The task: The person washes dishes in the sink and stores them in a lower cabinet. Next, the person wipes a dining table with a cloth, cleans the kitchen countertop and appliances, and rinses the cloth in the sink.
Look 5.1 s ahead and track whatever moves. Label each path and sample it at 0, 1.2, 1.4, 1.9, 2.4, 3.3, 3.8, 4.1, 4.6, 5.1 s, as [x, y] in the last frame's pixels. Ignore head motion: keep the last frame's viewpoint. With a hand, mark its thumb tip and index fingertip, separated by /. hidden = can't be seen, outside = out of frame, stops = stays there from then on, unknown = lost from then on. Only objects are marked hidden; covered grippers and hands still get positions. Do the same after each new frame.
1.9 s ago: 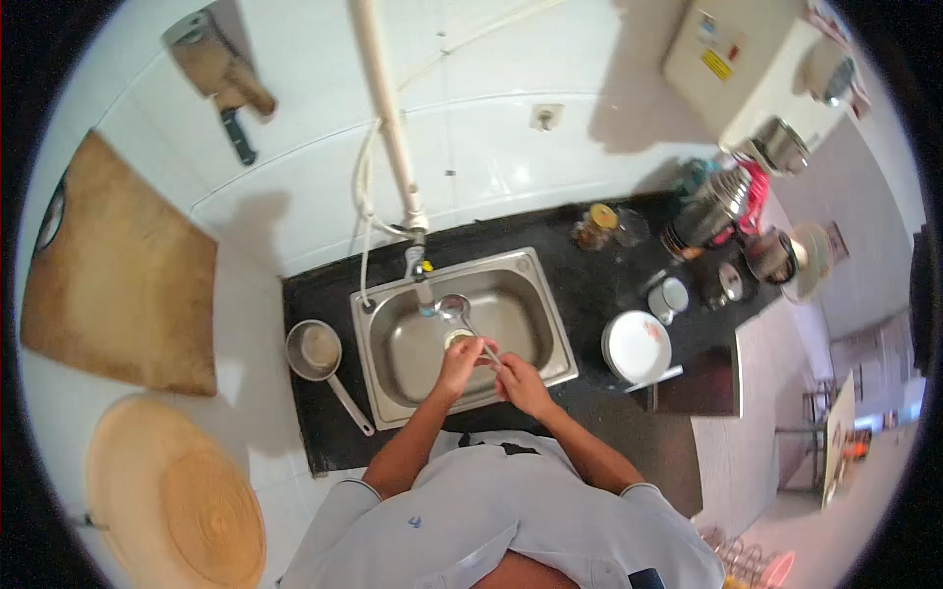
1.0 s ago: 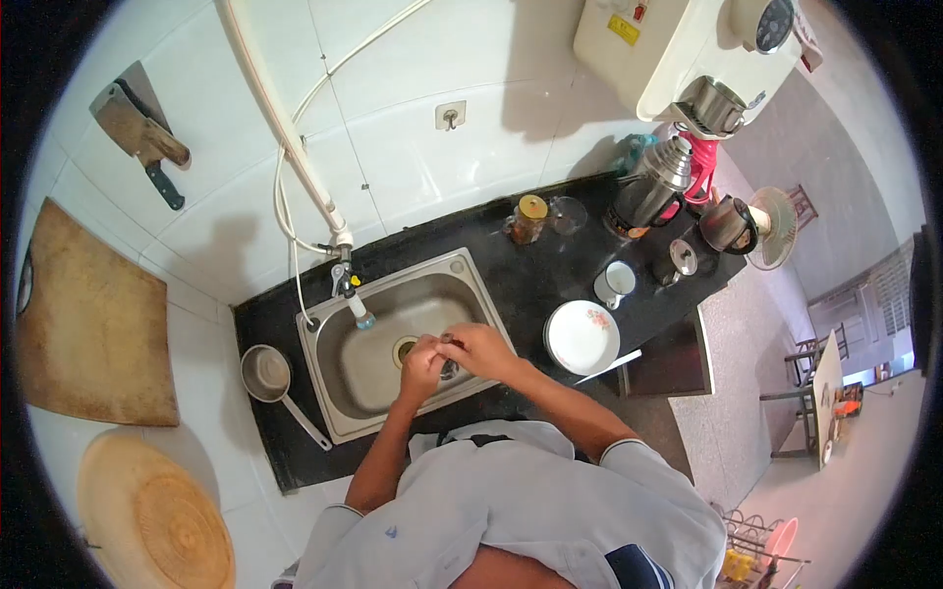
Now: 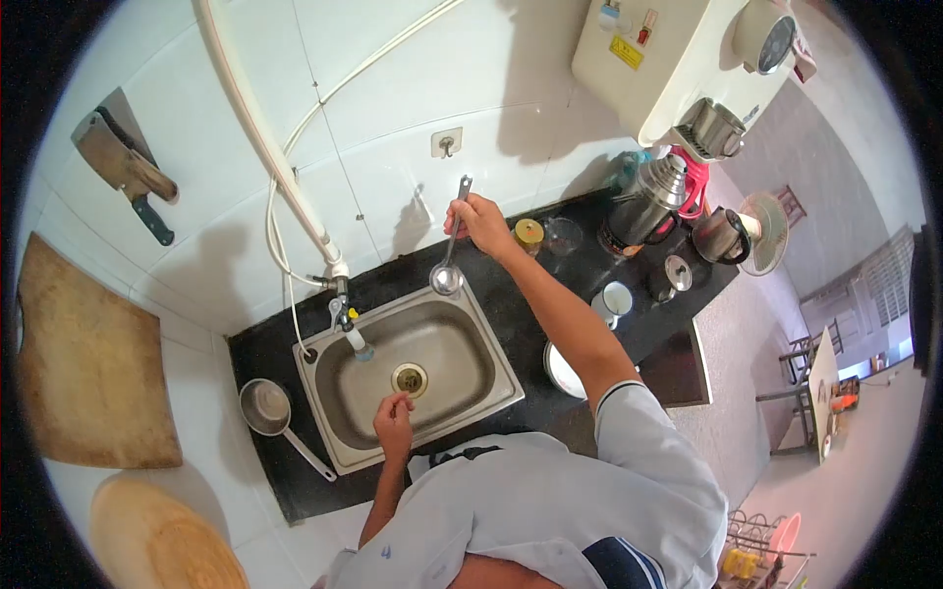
small steel ladle: [452, 243] [469, 202] [470, 199] [469, 200] [459, 202] [450, 189] stops
stack of white bowls and floral plates: [563, 368] [563, 368] [563, 368] [563, 368] [563, 368] [563, 368] [594, 357] [589, 355] [545, 334] [402, 319]
left hand: [399, 401]/[405, 395] [398, 401]/[403, 395] [399, 400]/[404, 395] [399, 402]/[402, 396] [398, 403]/[403, 397] [455, 392]/[458, 389] [564, 350]/[549, 351] [563, 353]/[549, 348] [495, 338]/[475, 318] [368, 325]/[334, 295]
right hand: [454, 202]/[450, 215] [463, 170]/[450, 173] [465, 172]/[459, 169] [468, 168]/[456, 182] [453, 173]/[447, 186] [531, 391]/[519, 400] [623, 365]/[622, 365] [600, 358]/[597, 354] [561, 328]/[564, 306] [462, 304]/[447, 277]

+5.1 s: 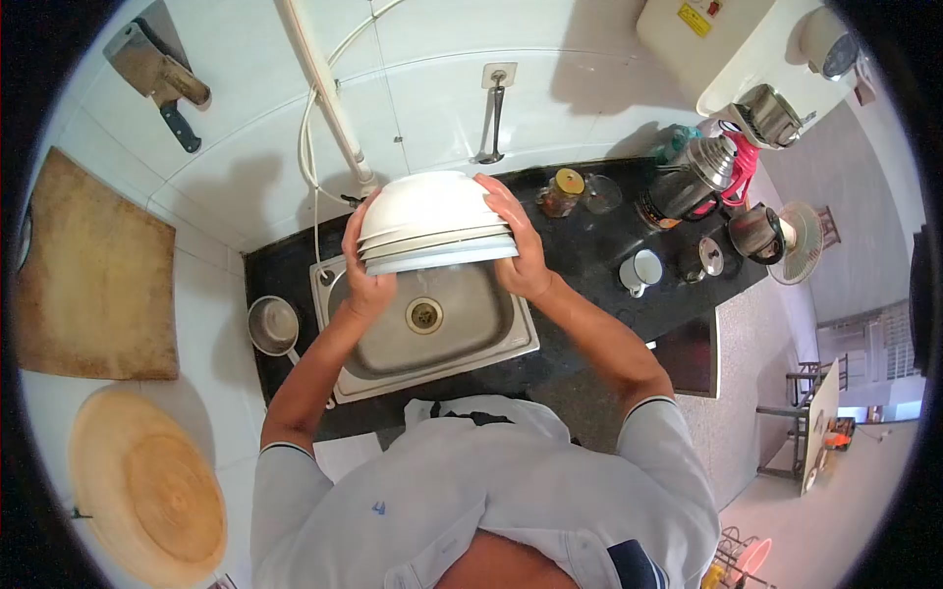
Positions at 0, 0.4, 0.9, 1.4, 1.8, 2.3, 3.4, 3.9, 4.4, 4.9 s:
stack of white bowls and floral plates: [435, 224] [399, 215] [387, 223] [379, 223] [381, 222] [386, 225] [384, 228] [388, 235] [392, 240] [417, 254]
left hand: [393, 242]/[361, 204] [376, 237]/[343, 202] [359, 239]/[343, 202] [364, 242]/[340, 201] [370, 245]/[334, 209] [365, 249]/[329, 212] [379, 254]/[330, 216] [383, 256]/[328, 214] [387, 260]/[330, 215] [378, 259]/[346, 236]
right hand: [495, 232]/[486, 197] [457, 224]/[452, 194] unknown

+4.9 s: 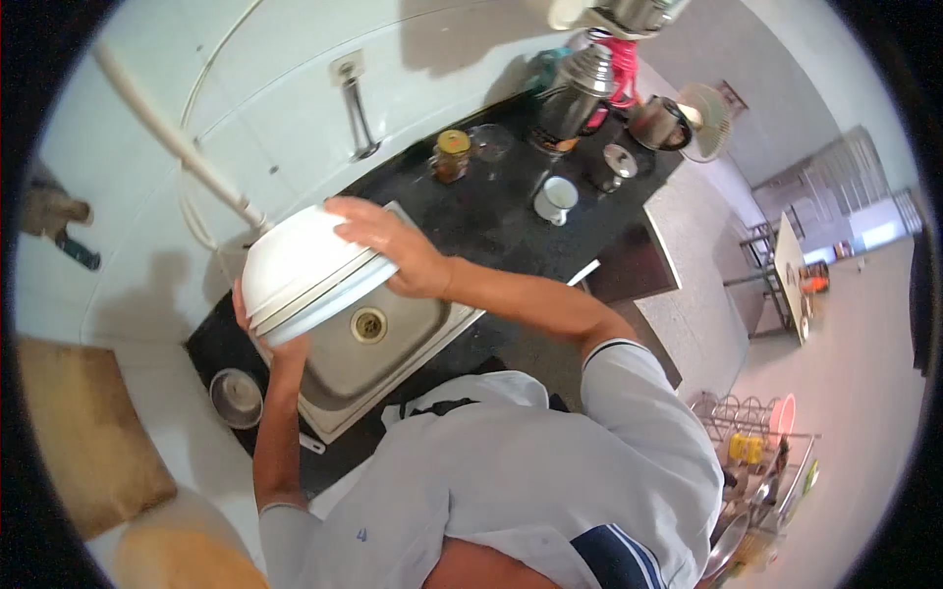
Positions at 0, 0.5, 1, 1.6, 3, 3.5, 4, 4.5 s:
stack of white bowls and floral plates: [314, 274] [377, 305] [497, 359] [627, 380] [673, 341] [645, 334] [581, 328] [543, 308]
red cabinet door: [584, 275] [584, 275] [584, 275] [584, 275] [568, 318] [553, 361] [541, 369] [473, 393]
left hand: [290, 294]/[251, 285] [337, 315]/[314, 293] [472, 348]/[466, 329] [626, 365]/[608, 346] [595, 308]/[584, 292] [581, 400]/[564, 392] [583, 408]/[564, 410] [535, 447]/[528, 457]
right hand: [353, 264]/[337, 231] [417, 297]/[413, 253] [527, 360]/[533, 340] [642, 386]/[641, 371] [686, 338]/[677, 326] [658, 328]/[651, 317] [595, 323]/[589, 315] [558, 306]/[550, 300]

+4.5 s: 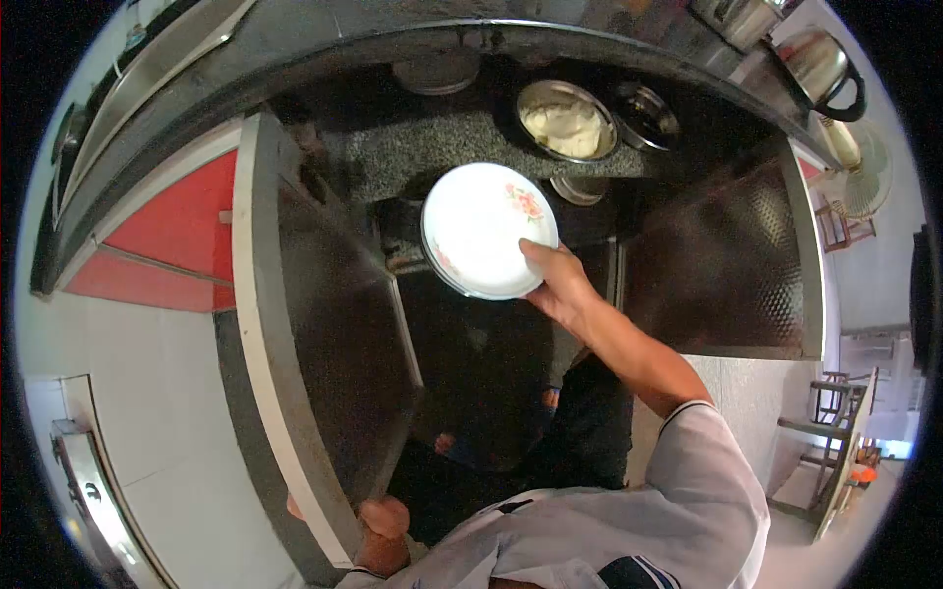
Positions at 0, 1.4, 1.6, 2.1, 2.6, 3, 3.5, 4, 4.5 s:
stack of white bowls and floral plates: [489, 231] [431, 74] [429, 77] [435, 79] [437, 79] hidden hidden hidden hidden
red cabinet door: [327, 339] [328, 324] [325, 323] [323, 319] [323, 316] [355, 304] [403, 278] [438, 232] [470, 175]
left hand: [358, 488]/[340, 493] [375, 472]/[317, 444] [374, 478]/[313, 455] [391, 470]/[336, 448] [401, 484]/[353, 465] [433, 481]/[376, 471] [463, 452]/[426, 435] [549, 306]/[541, 326] [568, 192]/[560, 206]
right hand: [523, 239]/[519, 231] [457, 27]/[440, 35] [448, 26]/[433, 35] [451, 33]/[439, 42] [467, 46]/[459, 54] [486, 136]/[485, 136] [692, 399]/[677, 386] [800, 328]/[787, 323] [776, 318]/[767, 328]

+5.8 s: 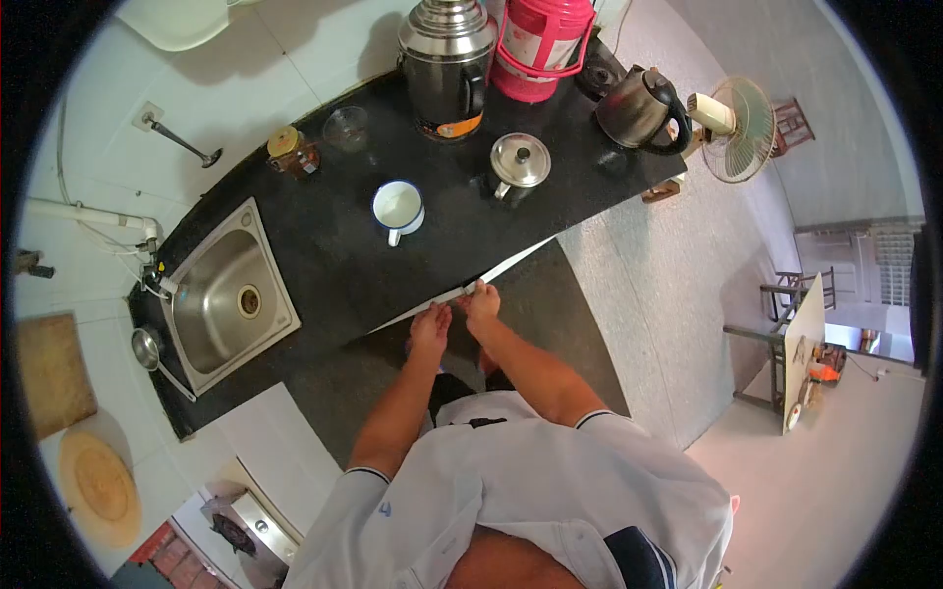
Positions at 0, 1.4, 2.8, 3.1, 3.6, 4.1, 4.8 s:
red cabinet door: [415, 312] [540, 277] [540, 277] [540, 277] hidden hidden hidden
red cabinet door: [510, 264] [583, 207] stops
left hand: [433, 303]/[434, 303] [378, 384]/[378, 384] [559, 387]/[556, 389] [606, 382]/[602, 385] [700, 378]/[695, 376] [702, 349]/[698, 350] [746, 311]/[742, 309]
right hand: [479, 279]/[473, 284] [484, 332]/[482, 324] outside/[648, 586] [701, 555]/[698, 552] [773, 497]/[770, 494] [819, 445]/[815, 444] [780, 365]/[783, 366]

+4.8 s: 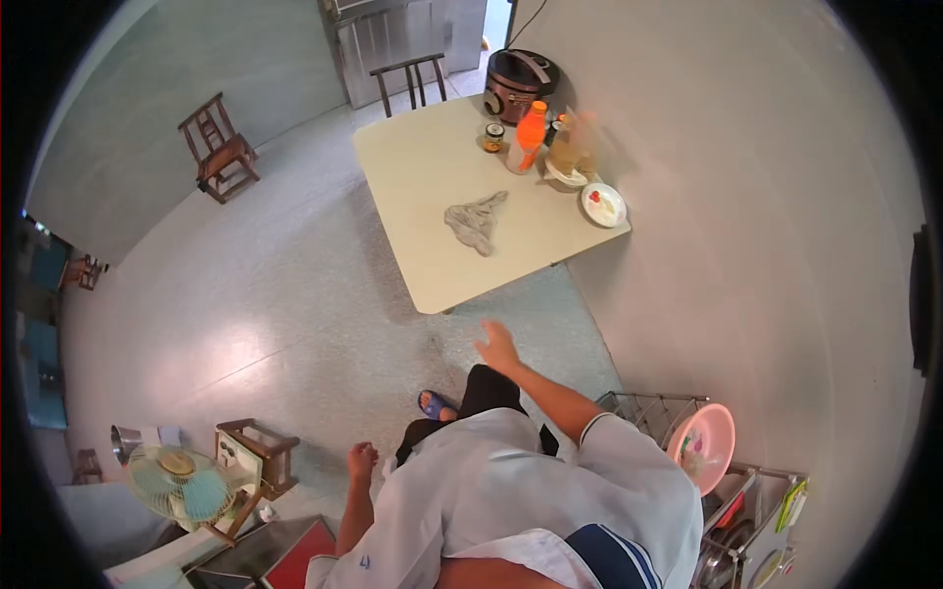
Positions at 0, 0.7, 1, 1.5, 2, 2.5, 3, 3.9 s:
grey wiping cloth: [476, 222] [446, 269] [489, 219] [457, 226] [513, 251] [429, 260] [393, 205] [382, 139]
left hand: [371, 446]/[372, 445] [404, 436]/[406, 436] [392, 416]/[395, 416] [362, 400]/[364, 399] [341, 403]/[343, 403] [310, 390]/[315, 390] [291, 368]/[295, 369] [254, 211]/[255, 215]
right hand: [475, 341]/[481, 320] [456, 292]/[447, 281] [500, 234]/[502, 218] [466, 240]/[470, 232] [498, 275]/[508, 271] [419, 282]/[423, 272] [382, 226]/[386, 211] [374, 150]/[378, 144]

